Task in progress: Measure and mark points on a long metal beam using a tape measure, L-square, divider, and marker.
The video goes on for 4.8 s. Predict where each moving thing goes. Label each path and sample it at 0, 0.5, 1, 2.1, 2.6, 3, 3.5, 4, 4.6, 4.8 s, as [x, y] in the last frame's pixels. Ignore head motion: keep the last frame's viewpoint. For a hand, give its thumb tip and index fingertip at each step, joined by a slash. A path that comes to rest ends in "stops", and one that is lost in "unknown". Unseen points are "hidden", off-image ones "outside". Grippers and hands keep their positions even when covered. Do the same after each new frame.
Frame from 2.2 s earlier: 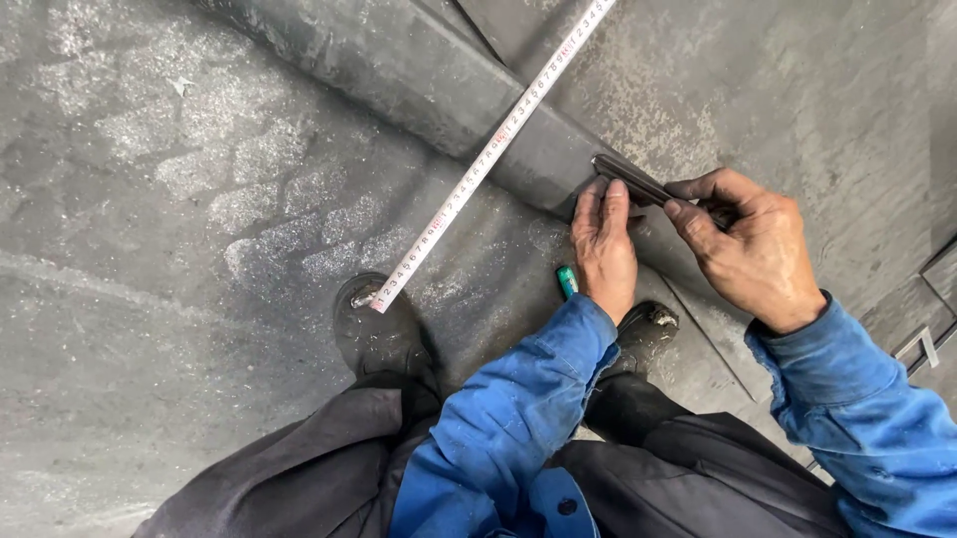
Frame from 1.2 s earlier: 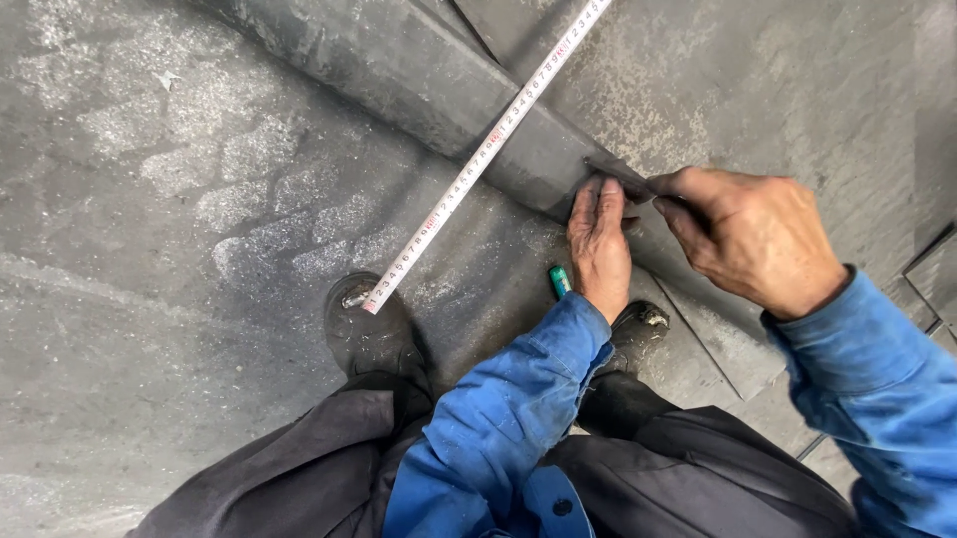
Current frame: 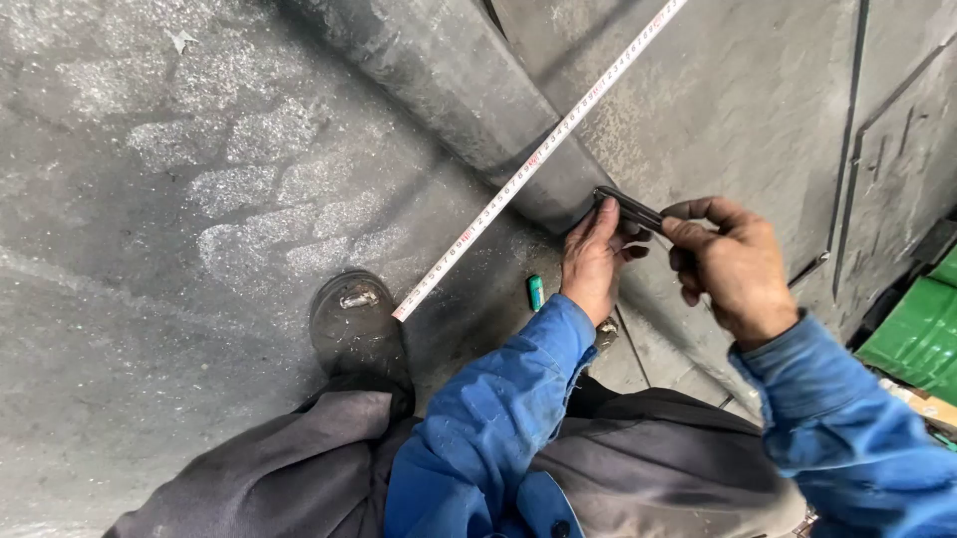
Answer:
metal divider: [636, 209] [637, 223] [635, 221] [625, 210] [623, 217] [608, 218] [614, 203] [644, 215] [637, 305] [584, 319]
left hand: [607, 205]/[628, 209] [611, 205]/[617, 215] [616, 203]/[620, 207] [603, 202]/[623, 203] [601, 203]/[612, 216] [587, 209]/[601, 215] [597, 214]/[616, 223] [624, 243]/[643, 247] [555, 310]/[556, 290] [542, 306]/[541, 283]
right hand: [671, 225]/[669, 219] [658, 249]/[661, 236] [654, 252]/[656, 239] [653, 235]/[655, 228] [639, 272]/[645, 235] [622, 274]/[623, 239] [643, 221]/[633, 223] [679, 228]/[659, 231] [630, 332]/[624, 325] [580, 338]/[574, 336]

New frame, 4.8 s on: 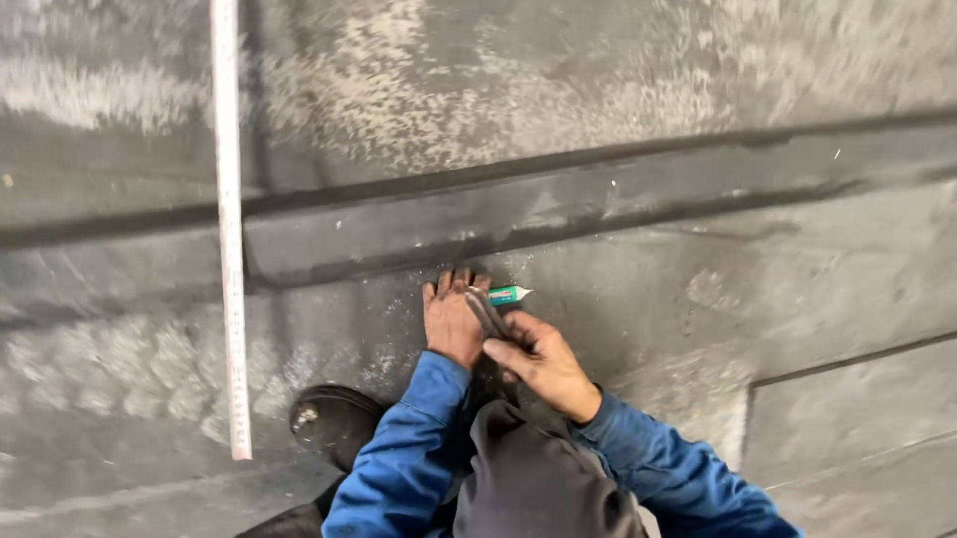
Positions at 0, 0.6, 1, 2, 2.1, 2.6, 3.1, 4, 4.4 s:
white measuring tape strip: [230, 224] [230, 224] [225, 96] [374, 43] [391, 33] [282, 105] stops
metal divider: [489, 317] [572, 255] [550, 297] [591, 290] [625, 281] [682, 229] [679, 226] [680, 198] [669, 195]
green and white marker: [505, 296] [470, 313] [218, 131] [276, 146] [313, 145] [612, 267] [607, 261] [616, 254] [622, 243]
left hand: [492, 308]/[484, 283] [460, 326]/[452, 292] [271, 149]/[219, 138] [312, 158]/[275, 133] [344, 156]/[318, 129] [614, 267]/[646, 211] [613, 263]/[636, 207] [619, 260]/[638, 195] [639, 233]/[633, 216]
right hand: [488, 345]/[492, 341] [568, 281]/[566, 281] [548, 321]/[540, 315] [590, 325]/[596, 298] [626, 313]/[631, 289] [692, 262]/[692, 243] [691, 258]/[690, 239] [713, 226]/[707, 223] [708, 223]/[694, 220]

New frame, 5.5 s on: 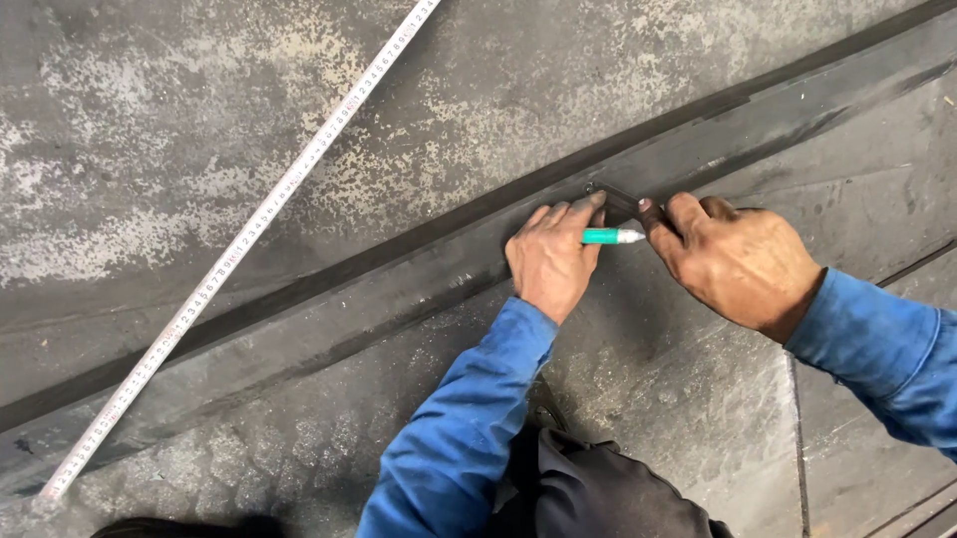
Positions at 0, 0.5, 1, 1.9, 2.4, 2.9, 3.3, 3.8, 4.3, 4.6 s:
white measuring tape strip: [244, 242] [244, 242] [244, 242] [244, 242] [244, 242] [308, 174] [279, 133] outside outside outside
metal divider: [622, 200] [615, 205] [627, 185] [608, 194] [614, 196] [582, 289] [539, 436] [417, 491] [189, 496] [172, 484]
green and white marker: [612, 236] [497, 242] [496, 236] [495, 237] [497, 237] [267, 158] [215, 129] outside outside outside
left hand: [596, 221]/[592, 197] [517, 215]/[507, 202] [515, 211]/[506, 199] [514, 213]/[504, 203] [518, 217]/[509, 206] [287, 166]/[262, 142] [238, 148]/[199, 168] outside outside outside
right hand: [673, 238]/[657, 208] [645, 243]/[644, 228] [634, 179]/[620, 180] [632, 230]/[646, 214] [644, 242]/[655, 227] [593, 316]/[595, 294] [519, 462]/[519, 444] outside outside outside/[133, 537]

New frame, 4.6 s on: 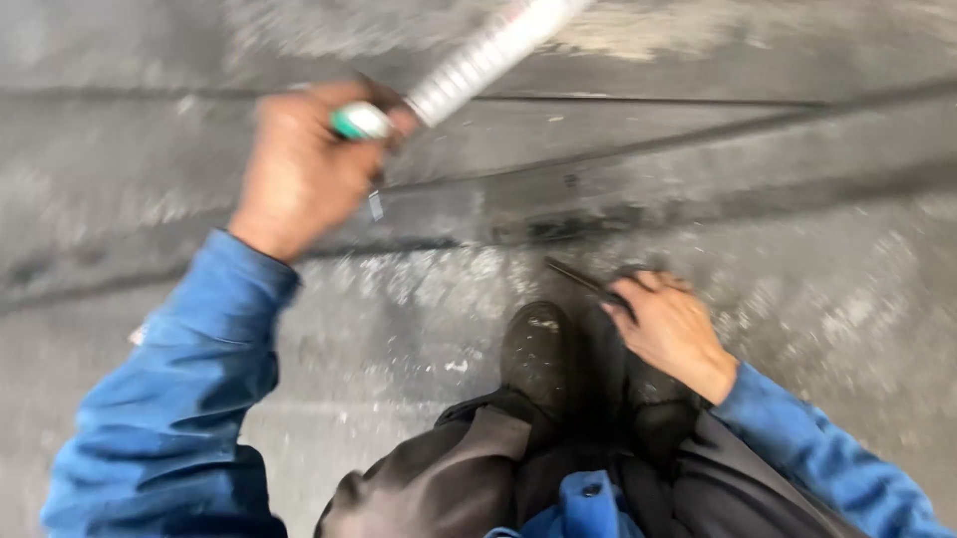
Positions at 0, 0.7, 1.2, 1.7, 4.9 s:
white measuring tape strip: [449, 87] [769, 201] [667, 181] [670, 163] [573, 171]
metal divider: [583, 281] [603, 291] [597, 279] stops
green and white marker: [360, 123] [581, 278] [821, 214] outside hidden
left hand: [398, 132]/[406, 114] [585, 288]/[593, 268] [541, 227]/[543, 224] [499, 203]/[499, 196] [499, 241]/[453, 192]
right hand: [612, 309]/[611, 291] [599, 295]/[610, 269] [816, 201]/[821, 194] outside [645, 472]/[654, 514]

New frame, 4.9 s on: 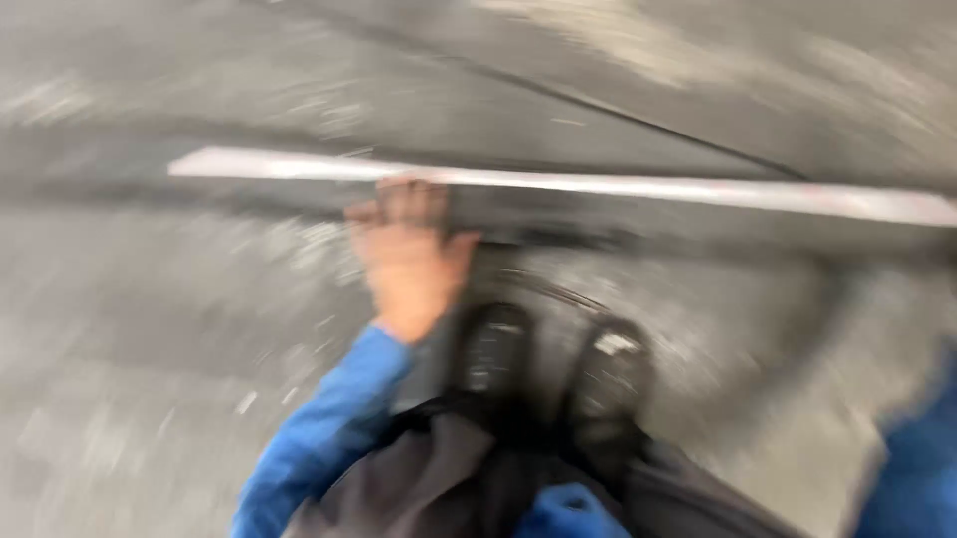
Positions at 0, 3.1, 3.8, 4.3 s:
white measuring tape strip: [561, 182] [563, 188] [662, 193] [690, 196]
left hand: [472, 238]/[437, 177] [476, 182]/[463, 171] [529, 190]/[523, 183] [540, 192]/[529, 186]
right hand: [570, 486]/[572, 527] [873, 176]/[891, 165] outside outside

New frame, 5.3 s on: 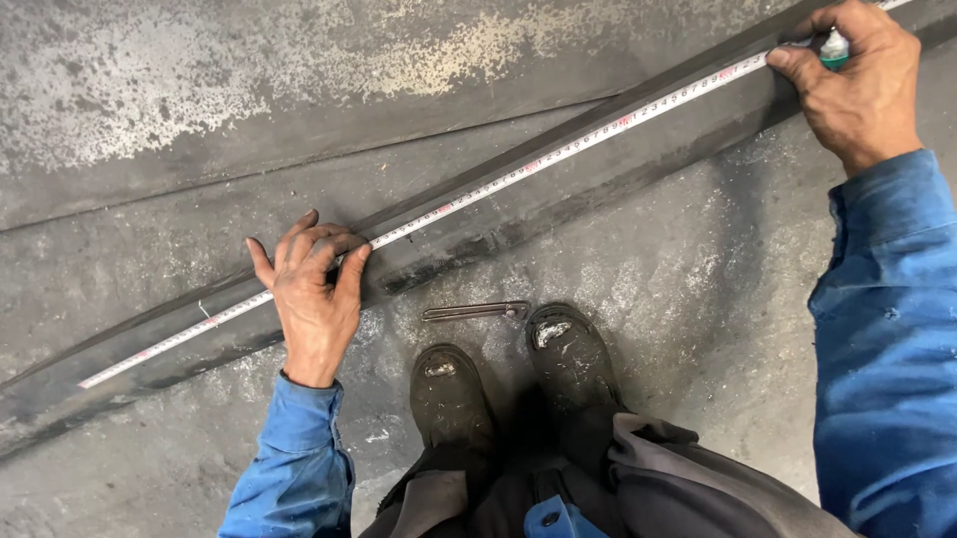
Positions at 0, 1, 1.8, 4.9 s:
white measuring tape strip: [486, 191] [483, 193] [481, 194] [459, 207]
green and white marker: [834, 49] [834, 51] [838, 48] [864, 48]
left hand: [372, 251]/[361, 246] [375, 249]/[363, 251] [373, 250]/[362, 249] [481, 298]/[465, 274]
right hand: [776, 55]/[800, 36] [777, 61]/[804, 40] [782, 61]/[808, 38] [811, 62]/[841, 28]

